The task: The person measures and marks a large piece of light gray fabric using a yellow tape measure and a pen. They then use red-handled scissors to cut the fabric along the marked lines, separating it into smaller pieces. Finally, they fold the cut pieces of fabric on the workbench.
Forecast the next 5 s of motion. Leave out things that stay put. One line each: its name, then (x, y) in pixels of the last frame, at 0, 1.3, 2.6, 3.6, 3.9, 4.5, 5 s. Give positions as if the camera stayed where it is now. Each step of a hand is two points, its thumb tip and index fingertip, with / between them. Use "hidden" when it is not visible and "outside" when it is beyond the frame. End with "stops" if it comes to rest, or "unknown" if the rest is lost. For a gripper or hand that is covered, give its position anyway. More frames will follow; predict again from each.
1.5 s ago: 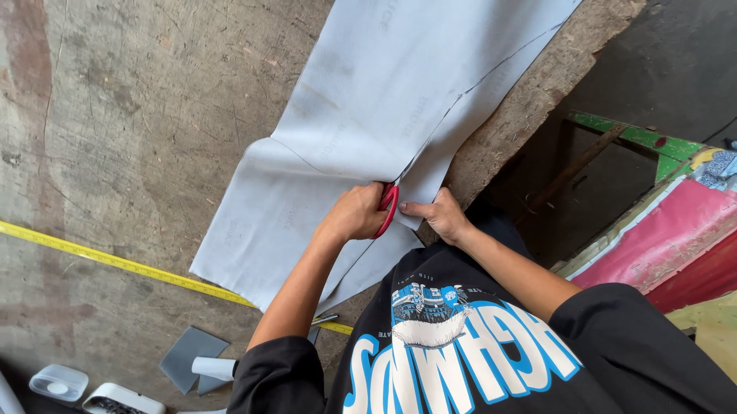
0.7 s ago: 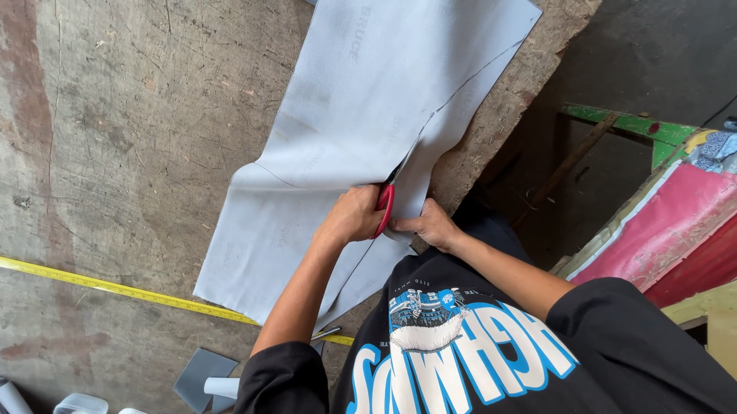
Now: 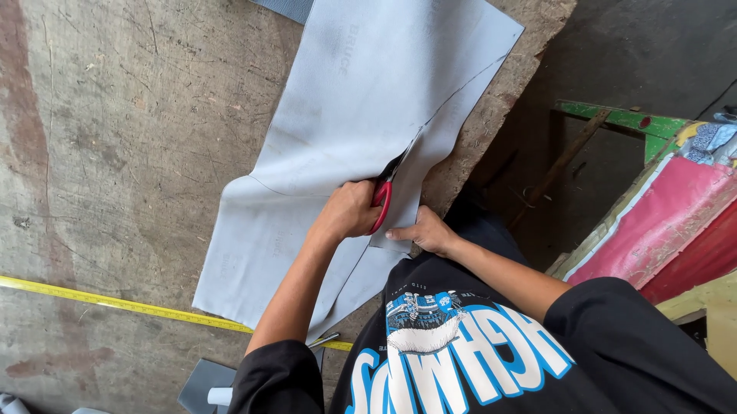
red-handled scissors: (386, 190) (409, 174) (444, 183) (482, 289) (479, 298) (490, 318) (492, 317)
large light gray fabric piece: (340, 155) (371, 137) (389, 148) (390, 316) (380, 290) (379, 296) (380, 310)
left hand: (376, 211)/(372, 209) (399, 202)/(393, 195) (426, 203)/(425, 194) (469, 318)/(469, 296) (470, 327)/(469, 306) (484, 344)/(482, 326) (488, 345)/(487, 320)
right hand: (383, 236)/(387, 227) (472, 152)/(511, 104) (517, 149)/(557, 93) (542, 325)/(599, 263) (551, 301)/(598, 244) (559, 303)/(586, 256) (546, 322)/(580, 265)

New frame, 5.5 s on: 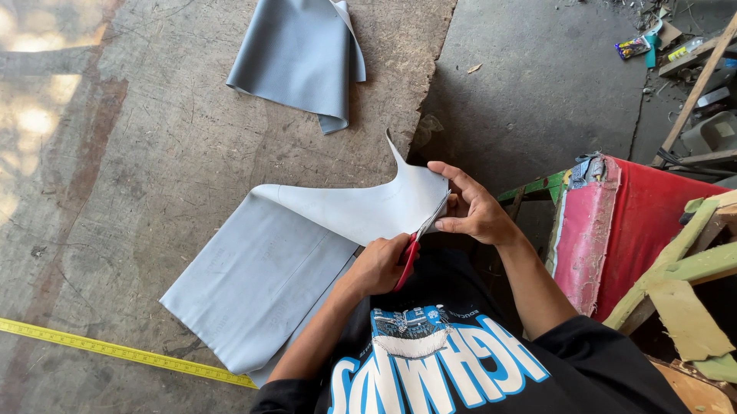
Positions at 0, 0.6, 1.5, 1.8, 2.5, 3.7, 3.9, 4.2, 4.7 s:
red-handled scissors: (413, 244) (406, 253) (321, 305) (338, 285) (286, 290) (174, 276) (286, 265) (329, 257) (344, 283)
large light gray fabric piece: (319, 222) (313, 222) (294, 136) (309, 130) (303, 145) hidden hidden (276, 177) (265, 180)
left hand: (413, 269)/(416, 251) (406, 277)/(403, 261) (328, 284)/(331, 292) (344, 261)/(348, 274) (297, 281)/(285, 301) (190, 267)/(174, 281) (297, 253)/(296, 268) (348, 249)/(334, 263) (364, 270)/(356, 289)
right hand: (439, 230)/(437, 170) (454, 210)/(460, 148) outside outside (346, 43)/(369, 2) unknown

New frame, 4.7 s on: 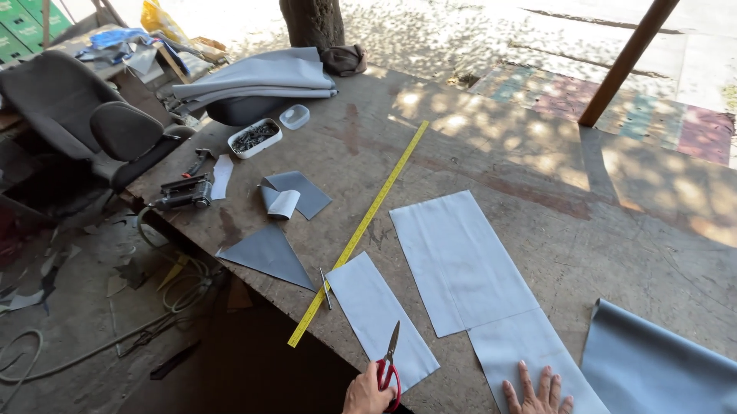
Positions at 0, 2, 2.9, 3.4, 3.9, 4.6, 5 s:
red-handled scissors: (388, 363) (367, 306) stops
large light gray fabric piece: (493, 310) hidden (510, 303) (505, 301) (514, 307) (511, 299) (512, 297)
left hand: (396, 388)/(380, 374) (373, 311)/(362, 298) (375, 312)/(368, 297) (376, 313)/(368, 296) (373, 321)/(361, 297) (428, 401)/(427, 379) (426, 391)/(421, 373)

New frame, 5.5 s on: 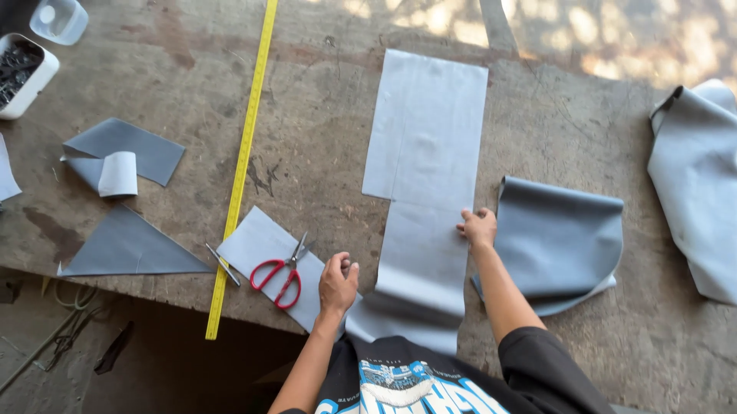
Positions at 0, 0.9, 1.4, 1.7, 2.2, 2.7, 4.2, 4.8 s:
large light gray fabric piece: (424, 201) (454, 193) (421, 196) (385, 209) (385, 197) (438, 113) (417, 225) (414, 229)
left hand: (354, 264)/(347, 256) (417, 192)/(414, 193) (449, 266)/(454, 250) (411, 310)/(421, 271) (293, 304)/(284, 284) (320, 284)/(309, 274) (354, 300)/(344, 293) (349, 292)/(343, 294)

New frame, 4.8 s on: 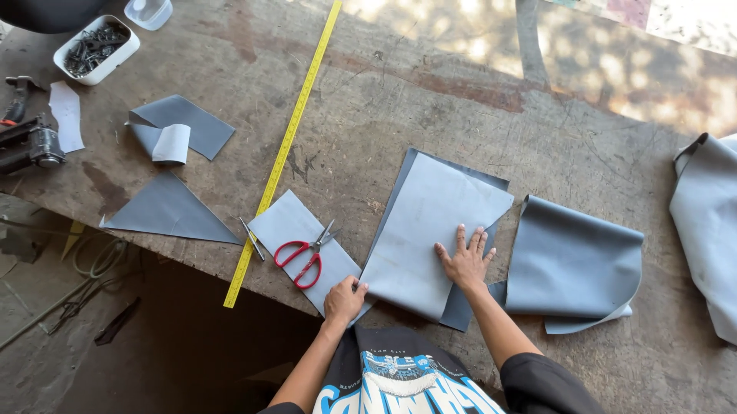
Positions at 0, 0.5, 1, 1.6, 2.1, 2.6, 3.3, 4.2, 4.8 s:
left hand: (366, 285)/(359, 287) (367, 286)/(359, 289) (367, 288)/(359, 291) (363, 278)/(360, 284) (362, 280)/(360, 284) (363, 280)/(360, 284) (354, 287)/(356, 286) (353, 297)/(351, 292) (355, 288)/(347, 295)
right hand: (436, 243)/(461, 228) (435, 237)/(457, 220) (437, 233)/(455, 218) (441, 230)/(457, 217) (442, 231)/(458, 218) (442, 230)/(458, 217) (423, 260)/(443, 236) (363, 287)/(382, 256) (362, 288)/(380, 255)

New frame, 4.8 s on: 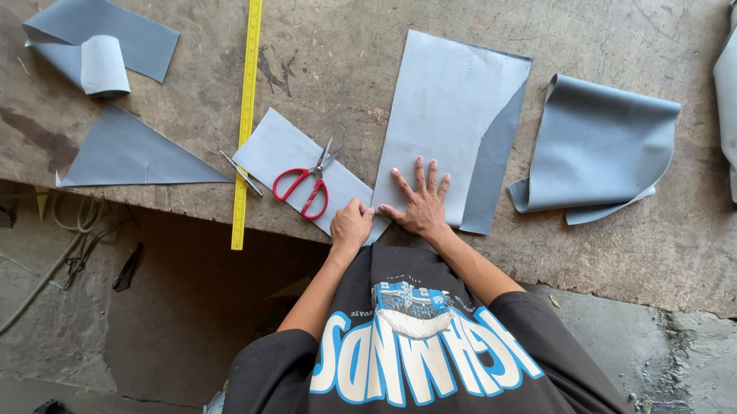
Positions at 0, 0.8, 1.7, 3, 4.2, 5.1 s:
left hand: (371, 210)/(363, 217) (389, 202)/(394, 184) (471, 214)/(473, 205) (442, 220)/(439, 195) (439, 221)/(438, 194) (454, 229)/(462, 207)
right hand: (379, 209)/(393, 170) (388, 209)/(397, 171) (419, 199)/(427, 175) (456, 232)/(491, 209) (456, 230)/(476, 213) (465, 227)/(487, 210)

